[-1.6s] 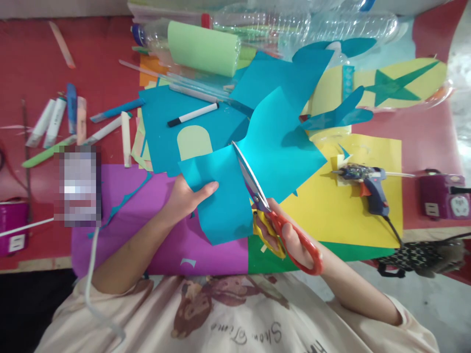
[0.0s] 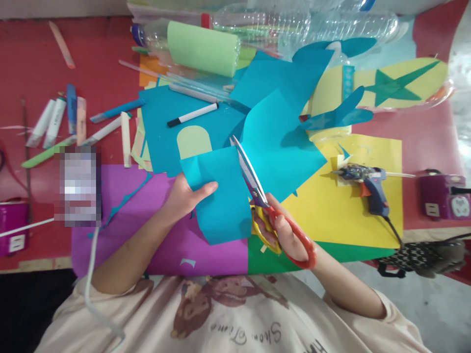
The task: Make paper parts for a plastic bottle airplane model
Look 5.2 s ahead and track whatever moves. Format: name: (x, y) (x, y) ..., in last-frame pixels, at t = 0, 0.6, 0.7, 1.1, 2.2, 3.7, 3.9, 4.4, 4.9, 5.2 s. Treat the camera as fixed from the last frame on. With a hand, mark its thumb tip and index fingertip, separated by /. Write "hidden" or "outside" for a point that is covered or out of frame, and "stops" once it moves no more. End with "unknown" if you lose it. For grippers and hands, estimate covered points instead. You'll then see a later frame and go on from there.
scissors with red and yellow handles: (262, 202) (262, 201) (262, 200) (275, 187) (265, 137) stops
small blue paper rectangle: (221, 195) (221, 196) (222, 198) (225, 208) (225, 193) (239, 178) (239, 181) (237, 183) stops
large blue paper sheet: (281, 151) (277, 160) stops
left hand: (219, 183)/(215, 166) (219, 184)/(216, 167) (221, 182)/(216, 170) (228, 187)/(218, 189) (219, 171)/(211, 177) (215, 165)/(228, 169) (235, 173)/(232, 168) (234, 170)/(229, 166) (232, 172)/(228, 156) (228, 171)/(231, 161)
right hand: (276, 216)/(254, 214) (273, 214)/(252, 211) (273, 211)/(252, 210) (281, 199)/(263, 195) (249, 166)/(241, 140) (238, 177)/(246, 181) (234, 183)/(248, 185) (245, 172)/(247, 157) (241, 174)/(244, 162) (241, 175)/(245, 165)

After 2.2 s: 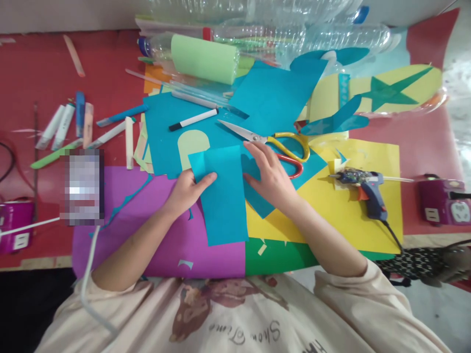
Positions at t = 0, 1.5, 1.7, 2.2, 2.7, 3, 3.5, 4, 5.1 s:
small blue paper rectangle: (223, 195) (237, 181) (237, 183) (234, 185) (233, 187) stops
left hand: (217, 174)/(210, 179) (213, 168)/(227, 172) (232, 176)/(230, 171) (232, 173)/(227, 169) (230, 175)/(227, 159) (226, 174)/(230, 164) stops
right hand: (247, 170)/(239, 144) (235, 179)/(243, 183) (231, 185)/(246, 188) (242, 174)/(245, 160) (239, 177)/(242, 165) (238, 177)/(243, 168) (243, 172)/(248, 172) (242, 170)/(250, 177) (242, 171)/(250, 177)

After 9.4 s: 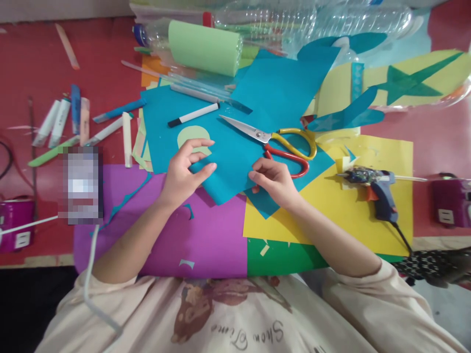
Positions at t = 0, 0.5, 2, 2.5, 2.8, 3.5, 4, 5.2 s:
small blue paper rectangle: (230, 175) (237, 164) (234, 157) (236, 158) (235, 158) (239, 161) (239, 168) (238, 208)
bottle airplane model with yellow and blue paper wings: (354, 89) (354, 89) (407, 98) hidden hidden hidden hidden hidden
left hand: (216, 166)/(214, 145) (220, 167)/(213, 142) (215, 159)/(216, 155) (217, 159)/(218, 155) (217, 159)/(218, 156) (219, 164)/(221, 156) (217, 168)/(222, 146) (231, 187)/(230, 192)
right hand: (245, 172)/(254, 179) (259, 158)/(266, 171) (366, 141)/(422, 103) unknown

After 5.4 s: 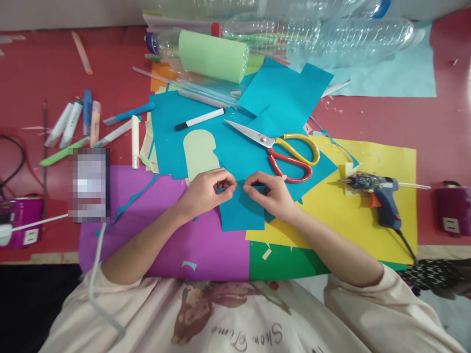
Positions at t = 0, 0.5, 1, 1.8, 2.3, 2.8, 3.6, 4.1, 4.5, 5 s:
scissors with red and yellow handles: (271, 142) (271, 142) (271, 142) (271, 142) (271, 142) (271, 142) (271, 142) (269, 143) (291, 138) (314, 190)
small blue paper rectangle: (241, 208) (240, 206) (243, 199) (232, 197) (232, 188) (233, 192) (240, 175) (223, 174) (220, 179) (224, 180)
left hand: (231, 186)/(230, 192) (235, 187)/(234, 190) (225, 173)/(224, 177) (228, 177)/(223, 186) (223, 166)/(216, 177) (227, 170)/(222, 180) (233, 184)/(240, 168) (216, 179)/(221, 169) (216, 182)/(218, 165) (215, 189)/(218, 165)
right hand: (244, 186)/(246, 192) (243, 186)/(246, 190) (248, 178)/(252, 183) (255, 173)/(253, 180) (256, 173)/(249, 168) (254, 178)/(241, 168) (252, 170)/(254, 163) (285, 162)/(272, 137) (292, 155)/(290, 141) (310, 209)/(308, 189)

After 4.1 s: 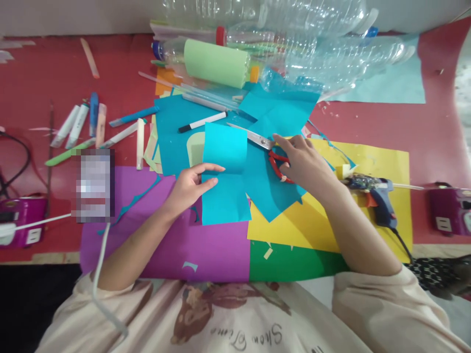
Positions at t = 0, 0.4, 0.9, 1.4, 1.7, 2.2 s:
scissors with red and yellow handles: (269, 145) (290, 139) (313, 189) (296, 191) stops
small blue paper rectangle: (225, 175) (223, 179) (226, 179) (229, 183) stops
left hand: (219, 179)/(223, 170) (218, 182)/(220, 165) (218, 189)/(220, 166) (221, 196)/(224, 168) stops
right hand: (285, 163)/(272, 139) (291, 156)/(289, 143) (310, 207)/(307, 189) (292, 210)/(289, 189) stops

